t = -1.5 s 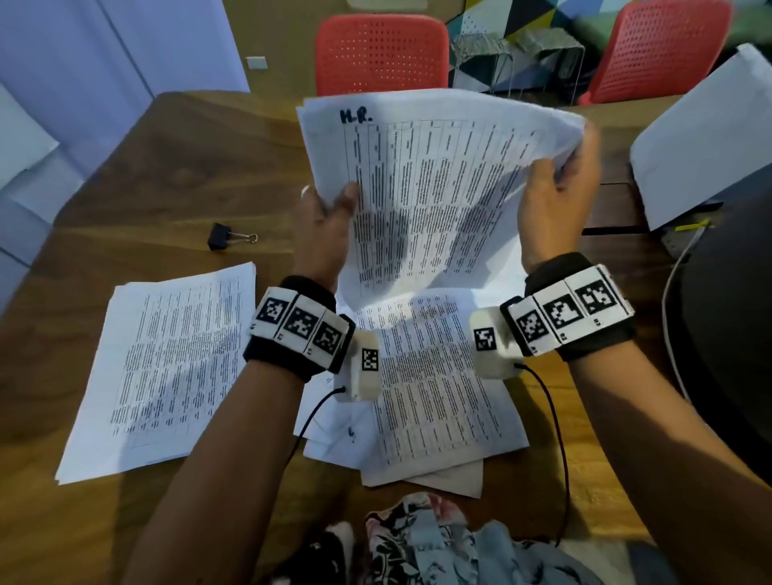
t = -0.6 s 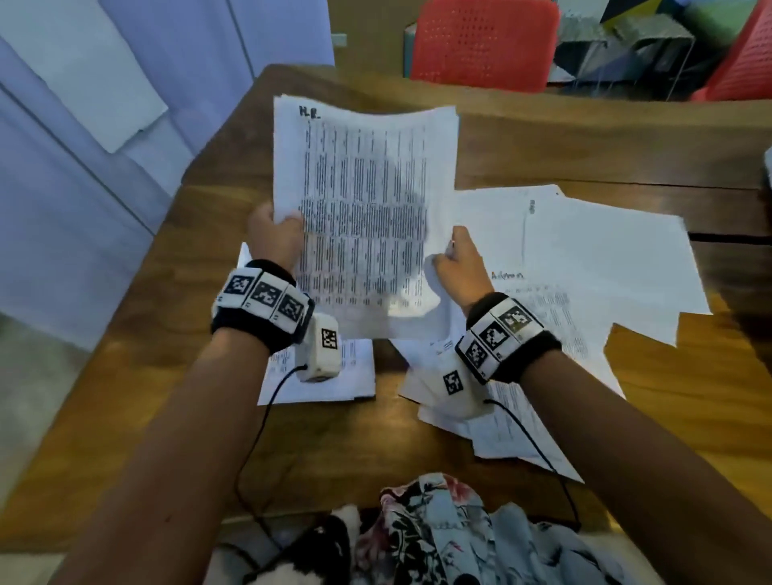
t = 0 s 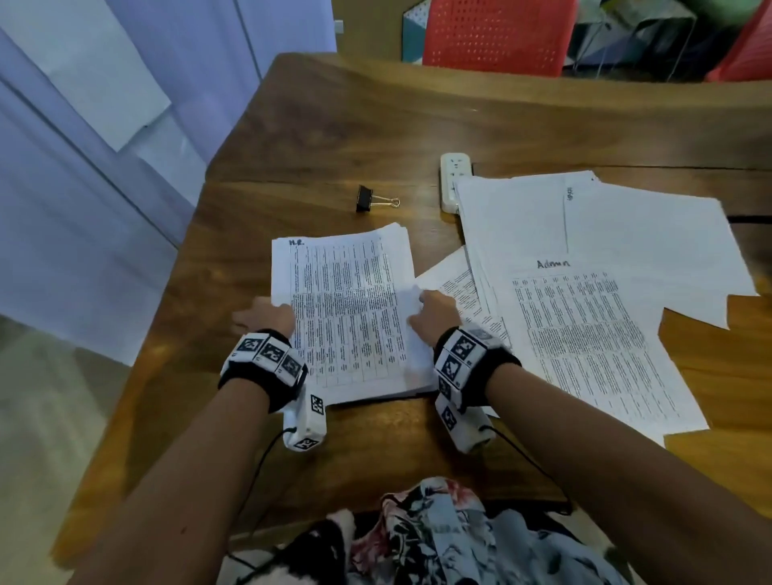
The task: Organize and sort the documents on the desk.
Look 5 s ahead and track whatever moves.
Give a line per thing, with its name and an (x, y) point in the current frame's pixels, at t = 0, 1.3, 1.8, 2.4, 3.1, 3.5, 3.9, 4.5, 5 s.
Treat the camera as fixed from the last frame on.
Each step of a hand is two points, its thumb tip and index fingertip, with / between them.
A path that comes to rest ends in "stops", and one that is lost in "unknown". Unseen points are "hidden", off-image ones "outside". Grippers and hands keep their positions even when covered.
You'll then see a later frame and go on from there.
paper bundle marked H.R.: (347, 311) (331, 316) stops
left hand: (275, 309)/(265, 306) (513, 268)/(487, 277) (516, 223)/(504, 223) (517, 231)/(513, 247) (573, 231)/(557, 252) (595, 294)/(577, 290) (489, 248)/(471, 230) (455, 254)/(428, 218) (465, 274)/(462, 267)
right hand: (416, 311)/(423, 299) (620, 296)/(611, 300) (573, 294)/(577, 283) (582, 213)/(565, 214) (696, 230)/(689, 223) (688, 298)/(684, 299) (648, 282)/(660, 257) (634, 267)/(623, 256) (650, 189)/(656, 205)

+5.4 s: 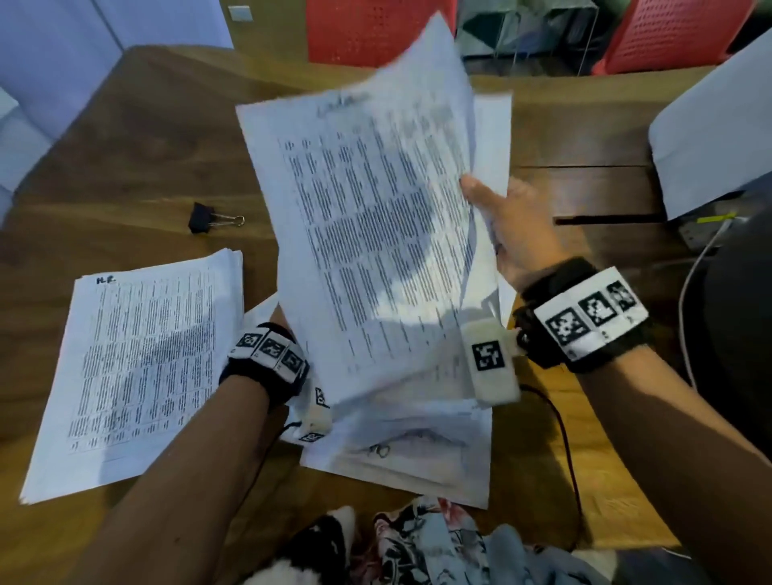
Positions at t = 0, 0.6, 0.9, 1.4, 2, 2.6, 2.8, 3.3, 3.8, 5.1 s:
paper bundle marked admin: (380, 229) (401, 325) (418, 295) (393, 316) (410, 141) (389, 241) (381, 227) (124, 241) (149, 368) (139, 371)
unlabelled printed paper bundle: hidden hidden hidden hidden hidden hidden hidden (363, 263) (363, 263) (399, 246)
left hand: (305, 285)/(309, 287) (346, 311)/(348, 319) (311, 297)/(315, 296) (341, 298)/(334, 270) (318, 142)/(309, 129) (327, 223)/(320, 201) (315, 249)/(313, 229) (51, 233)/(36, 221) (77, 354)/(60, 352) (314, 288)/(317, 284)
right hand: (456, 173)/(452, 171) (473, 293)/(473, 301) (532, 281)/(527, 273) (467, 316)/(465, 292) (513, 208)/(531, 159) (472, 239)/(491, 198) (456, 248)/(466, 218) (237, 286)/(237, 295) (230, 377)/(237, 364) (456, 323)/(433, 282)

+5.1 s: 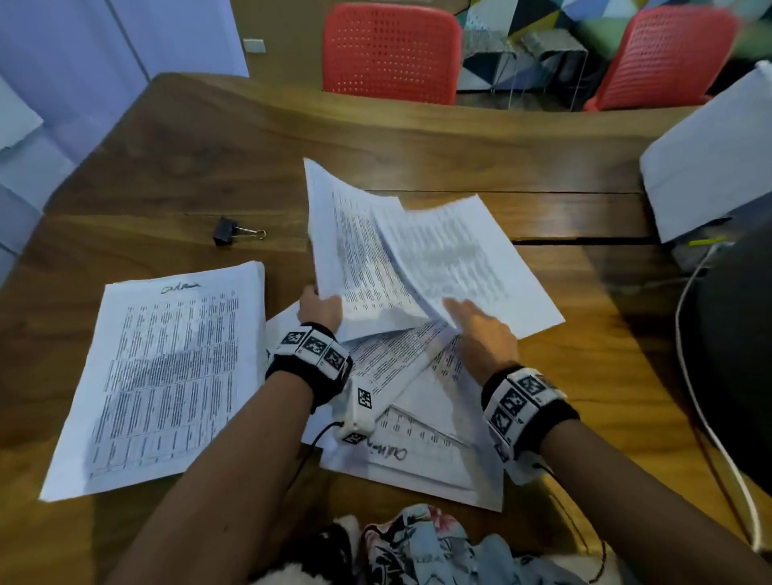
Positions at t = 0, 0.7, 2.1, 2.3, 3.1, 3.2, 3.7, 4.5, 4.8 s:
unlabelled printed paper bundle: (416, 259) (436, 255) (438, 292) (458, 253) (432, 306) (421, 314) (445, 200) (423, 237) (432, 231)
left hand: (335, 298)/(337, 294) (373, 294)/(375, 289) (346, 299)/(310, 259) (352, 330)/(289, 296) (350, 307)/(356, 304) (364, 313)/(365, 315) (369, 240)/(367, 230) (356, 227)/(359, 216) (353, 203)/(356, 195)
right hand: (469, 332)/(447, 294) (529, 281)/(527, 289) (473, 238)/(469, 241) (518, 223)/(517, 228) (501, 319)/(487, 315) (487, 322)/(477, 317) (513, 225)/(515, 202) (515, 215)/(545, 143) (524, 226)/(538, 191)

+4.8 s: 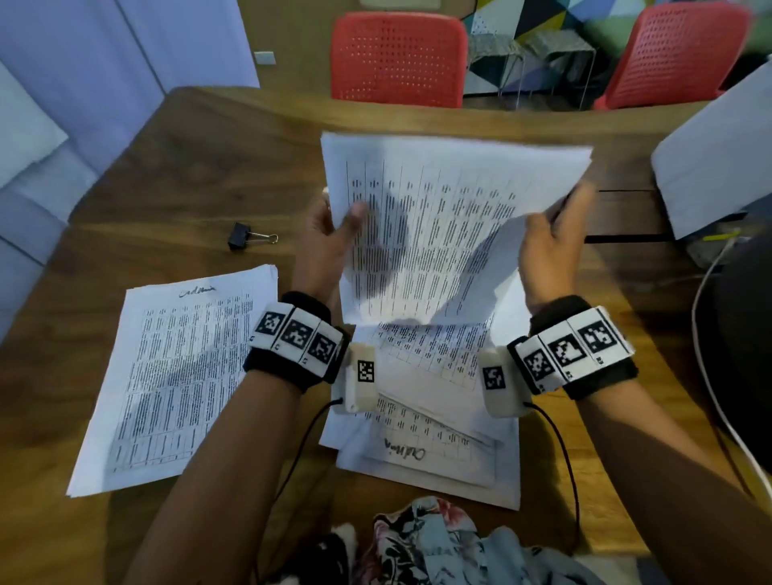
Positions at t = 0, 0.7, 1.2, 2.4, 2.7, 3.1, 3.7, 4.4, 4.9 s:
unlabelled printed paper bundle: (440, 229) (201, 216) (92, 369) (176, 372) stops
printed table sheets with wide margin: (428, 404) (428, 404) (428, 404) (403, 374) (432, 376) (462, 375) (457, 360) (452, 363) (474, 357)
left hand: (362, 205)/(365, 196) (172, 178)/(163, 158) (94, 321)/(95, 317) (363, 338)/(343, 325) (392, 359)/(386, 345) (387, 358)/(343, 348) (357, 335)/(357, 348) (347, 311)/(336, 324) (363, 331)/(347, 327)
right hand: (532, 223)/(545, 188) (351, 257)/(350, 254) (258, 352)/(266, 342) (509, 349)/(530, 352) (511, 342)/(507, 340) (537, 343)/(543, 341) (550, 343)/(542, 335) (524, 337)/(530, 341) (571, 327)/(578, 324)

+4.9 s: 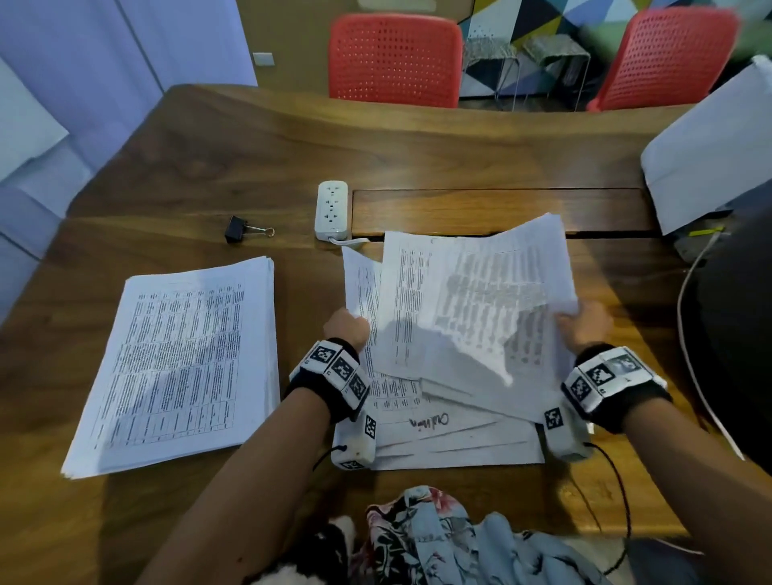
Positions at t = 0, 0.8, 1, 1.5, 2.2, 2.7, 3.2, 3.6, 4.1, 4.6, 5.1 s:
printed table sheets with wide margin: (458, 332) (448, 323) (455, 305) (410, 266) (427, 268) (424, 149) (433, 221) (432, 225) (424, 228) (406, 229) (222, 253)
left hand: (357, 321)/(342, 318) (356, 322)/(345, 311) (347, 299)/(340, 286) (380, 235)/(373, 217) (384, 217)/(389, 223) (319, 127)/(324, 157) (380, 194)/(372, 185) (356, 207)/(365, 194) (358, 213)/(355, 198) (344, 245)/(345, 231) (181, 238)/(178, 230)
right hand: (559, 317)/(567, 315) (562, 297)/(569, 295) (554, 257)/(560, 256) (474, 234)/(462, 223) (452, 240)/(444, 228) (486, 170)/(520, 99) (503, 193)/(566, 150) (515, 207)/(533, 172) (506, 237)/(502, 214) (486, 262)/(480, 232) (319, 267)/(319, 256)

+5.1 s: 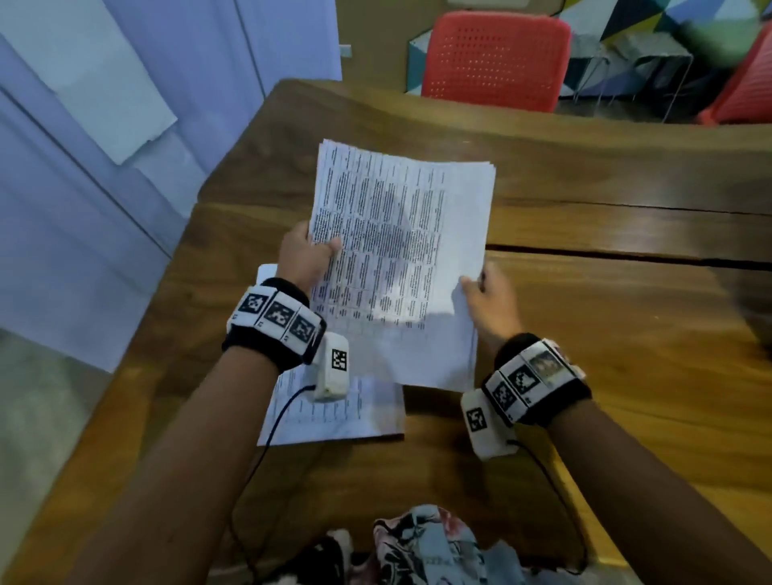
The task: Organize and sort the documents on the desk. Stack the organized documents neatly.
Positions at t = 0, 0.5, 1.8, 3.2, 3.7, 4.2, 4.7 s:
printed table sheets with wide margin: (398, 259) (324, 343) hidden hidden hidden hidden hidden
main stack of printed documents: hidden hidden (506, 260) (515, 244) (522, 241) (517, 253) (561, 225)
left hand: (339, 237)/(330, 228) (260, 331)/(243, 324) (431, 210)/(412, 177) (467, 186)/(438, 182) (447, 226)/(441, 203) (456, 259)/(452, 236) (492, 227)/(499, 193)
right hand: (462, 276)/(459, 265) (371, 335)/(385, 324) (578, 258)/(652, 221) (615, 225)/(646, 155) (604, 254)/(614, 212) (585, 283)/(588, 248) (597, 199)/(599, 87)

